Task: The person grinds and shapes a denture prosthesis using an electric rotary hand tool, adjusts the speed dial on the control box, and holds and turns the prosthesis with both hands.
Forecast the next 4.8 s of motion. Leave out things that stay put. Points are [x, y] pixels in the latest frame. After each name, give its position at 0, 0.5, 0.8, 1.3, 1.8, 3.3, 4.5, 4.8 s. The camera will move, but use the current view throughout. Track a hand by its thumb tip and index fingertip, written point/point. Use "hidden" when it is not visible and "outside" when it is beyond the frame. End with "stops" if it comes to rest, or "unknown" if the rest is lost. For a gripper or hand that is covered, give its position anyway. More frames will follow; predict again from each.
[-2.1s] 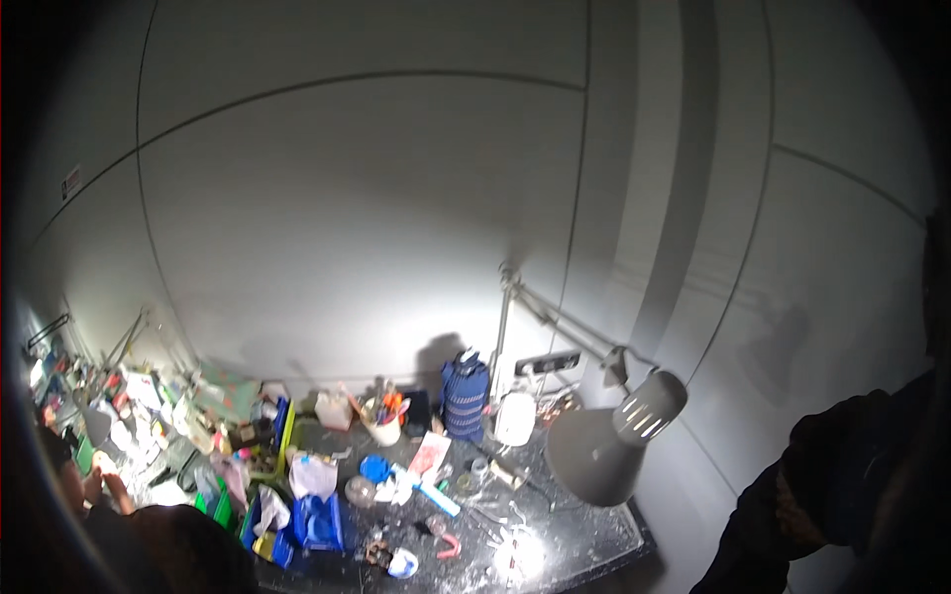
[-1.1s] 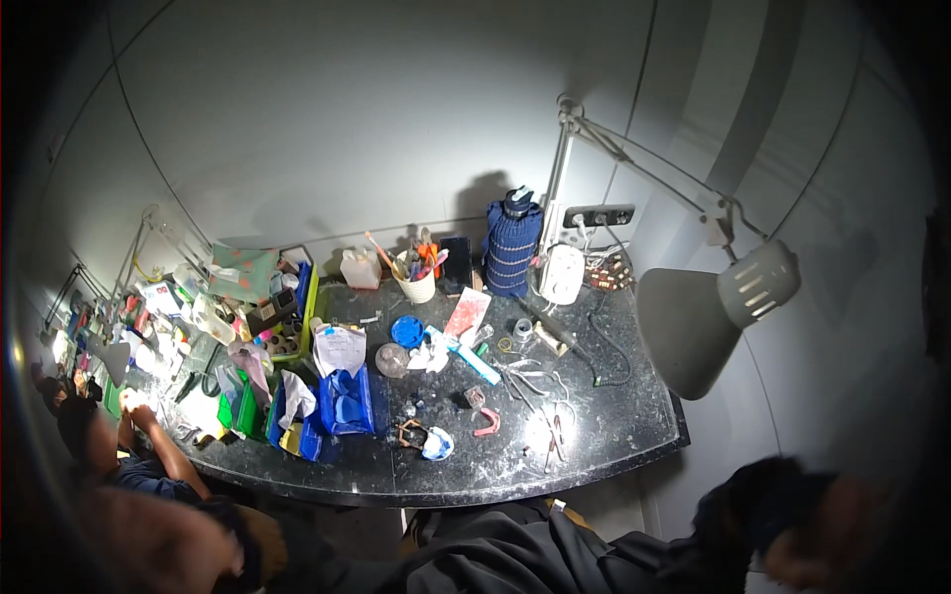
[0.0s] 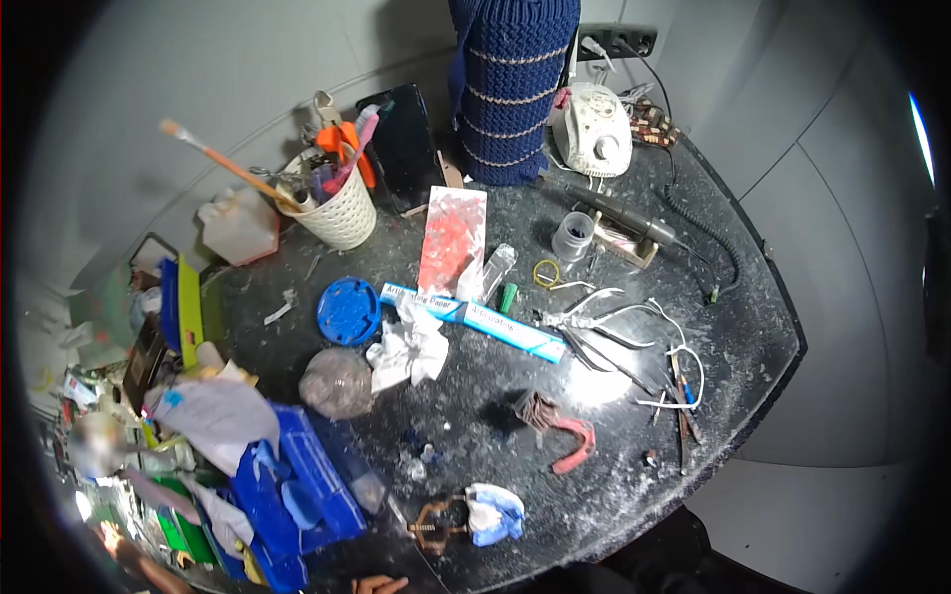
pink denture: [582, 441] [582, 441] [582, 441] [573, 422] [656, 479] hidden [524, 422] [579, 411]
rotary handpiece with coiled cord: [632, 221] [632, 221] [632, 221] [621, 215] [663, 203] hidden [699, 209] [718, 217]
left hand: outside/[407, 583] [408, 593]/[401, 578] outside [589, 444]/[580, 428] [651, 507]/[642, 490] [472, 447]/[471, 453] [613, 457]/[605, 466] [621, 443]/[611, 442]
right hand: [595, 516]/[597, 499] [671, 442]/[682, 431] [812, 407]/[815, 401] [619, 220]/[613, 188] [654, 221]/[656, 173] [717, 180]/[732, 172] [681, 206]/[691, 192] [702, 213]/[711, 206]

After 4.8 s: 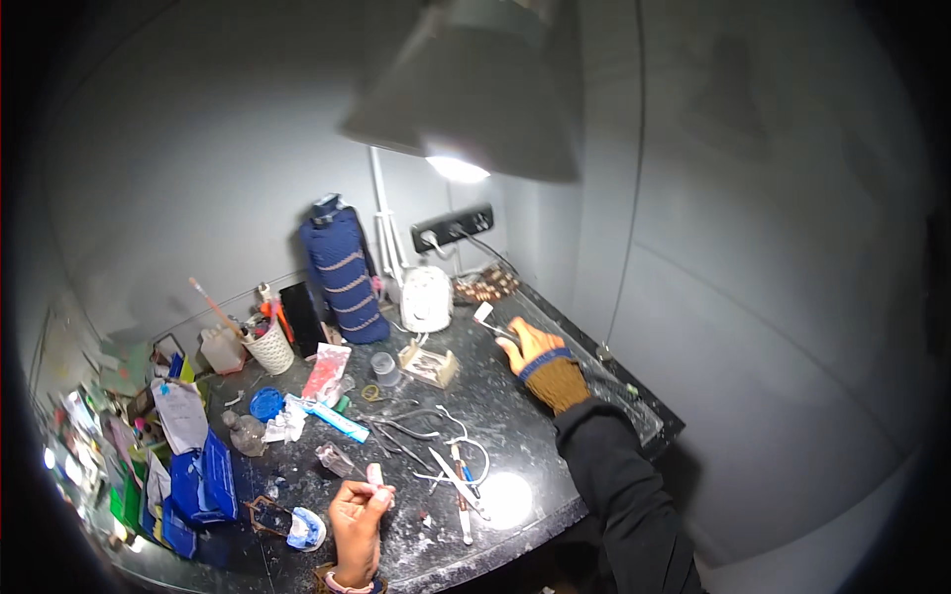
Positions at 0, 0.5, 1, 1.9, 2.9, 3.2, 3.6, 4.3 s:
pink denture: [374, 477] [378, 487] [451, 525] [248, 497] hidden hidden hidden hidden
rotary handpiece with coiled cord: [505, 336] [455, 336] [442, 523] hidden hidden hidden hidden [409, 323]
left hand: [383, 491]/[374, 488] [384, 506]/[381, 506] [469, 540]/[467, 507] [405, 527]/[418, 516] [415, 307]/[410, 297] [409, 308]/[415, 315] [422, 313]/[424, 325] [409, 420]/[411, 417]
right hand: [496, 337]/[513, 329] [440, 357]/[457, 345] [450, 559]/[440, 509] [475, 306]/[479, 302] [459, 299]/[462, 294] [457, 310]/[454, 304] [460, 285]/[458, 278] [408, 326]/[414, 305]

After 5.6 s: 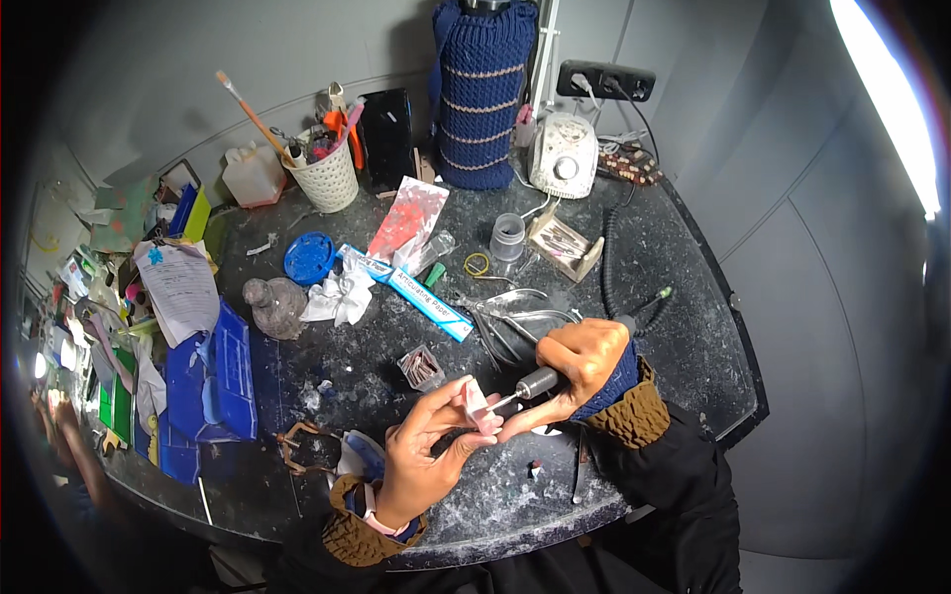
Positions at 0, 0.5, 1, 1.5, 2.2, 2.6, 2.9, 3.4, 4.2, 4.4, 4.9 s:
pink denture: [478, 407] [480, 422] [480, 431] [481, 426] [482, 426] [480, 426] [478, 428] [483, 430] [484, 426] stops
left hand: [488, 432]/[466, 373] [489, 442]/[462, 387] [490, 443]/[467, 396] [492, 444]/[468, 397] [494, 446]/[465, 395] [493, 444]/[464, 396] [489, 444]/[462, 396] [491, 446]/[466, 400] stops

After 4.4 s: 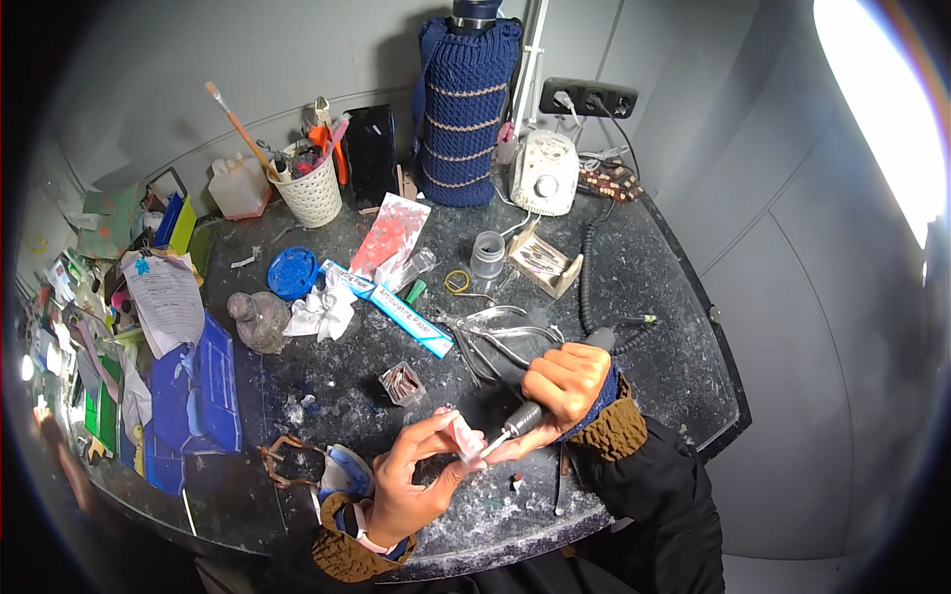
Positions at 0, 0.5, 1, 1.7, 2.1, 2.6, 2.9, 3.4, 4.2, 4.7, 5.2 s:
left hand: [474, 457]/[448, 407] [476, 458]/[451, 408] [477, 459]/[452, 409] [475, 461]/[444, 411] [477, 463]/[441, 418] [477, 463]/[441, 424] [476, 464]/[441, 425] [473, 461]/[434, 423] [464, 456]/[437, 422] [464, 457]/[438, 425] [462, 456]/[440, 409]

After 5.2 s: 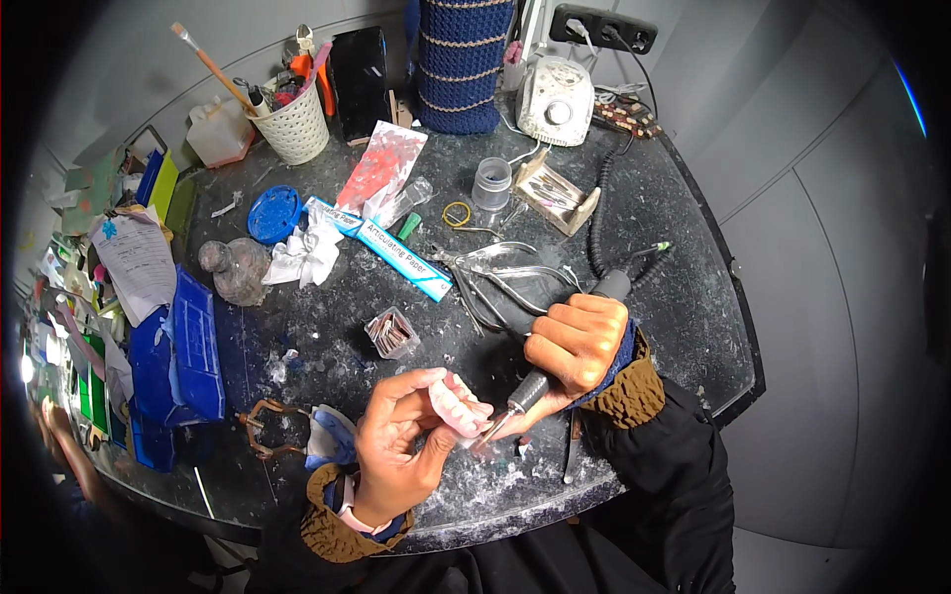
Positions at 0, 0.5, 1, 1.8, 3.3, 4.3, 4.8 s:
pink denture: [458, 408] [456, 406] [458, 407] [462, 409] [475, 340] [521, 268] [475, 425]
rotary handpiece with coiled cord: [563, 347] [567, 342] [565, 344] [567, 341] [550, 356] [567, 291] [577, 404]
left hand: [461, 422]/[434, 367] [462, 424]/[434, 375] [466, 425]/[437, 374] [464, 418]/[450, 370] [433, 407]/[394, 356] unknown
right hand: [497, 418]/[560, 354] [497, 413]/[566, 351] [495, 415]/[563, 352] [497, 415]/[566, 350] [507, 356]/[496, 334] [525, 275]/[538, 257] [532, 431]/[508, 409]

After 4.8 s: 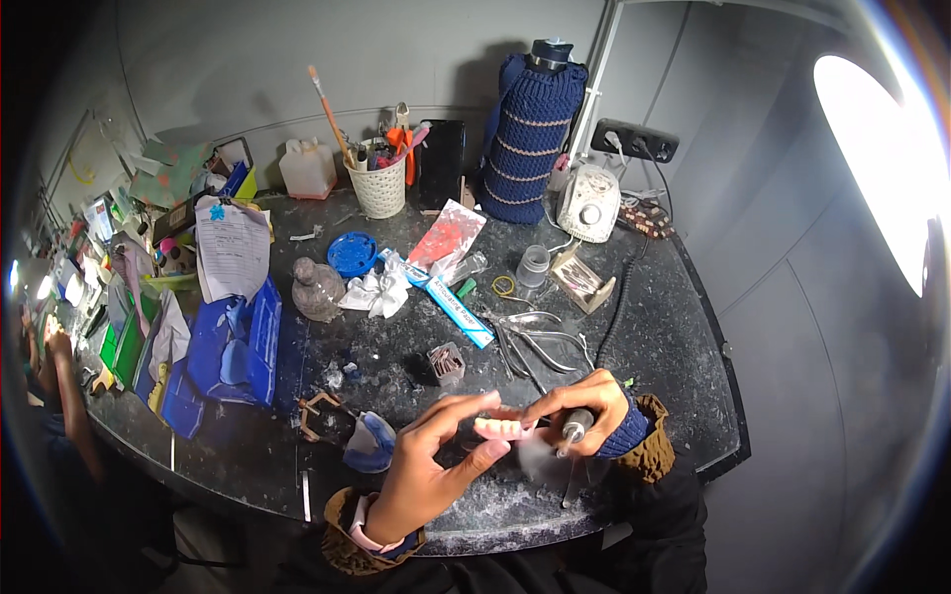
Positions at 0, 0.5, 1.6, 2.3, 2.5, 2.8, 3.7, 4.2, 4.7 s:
pink denture: [502, 428] [509, 463] [482, 432] [483, 424] [470, 427] [479, 427] [478, 397] [497, 439] [499, 449]
rotary handpiece with coiled cord: [580, 420] [561, 438] [577, 397] [610, 219] [599, 213] [589, 302] [586, 407] [563, 407] [566, 408]
left hand: [501, 443]/[487, 396] [507, 498]/[516, 423] [497, 465]/[467, 393] [508, 467]/[462, 389] [501, 471]/[455, 392] [507, 479]/[460, 401] [454, 407]/[477, 401] [466, 434]/[485, 432] [467, 446]/[481, 428]
right hand: [543, 440]/[529, 418] [538, 443]/[508, 420] [525, 435]/[584, 386] [589, 226]/[605, 208] [576, 220]/[603, 204] [548, 323]/[560, 312] [528, 425]/[572, 393] [505, 448]/[557, 406] [503, 453]/[564, 409]

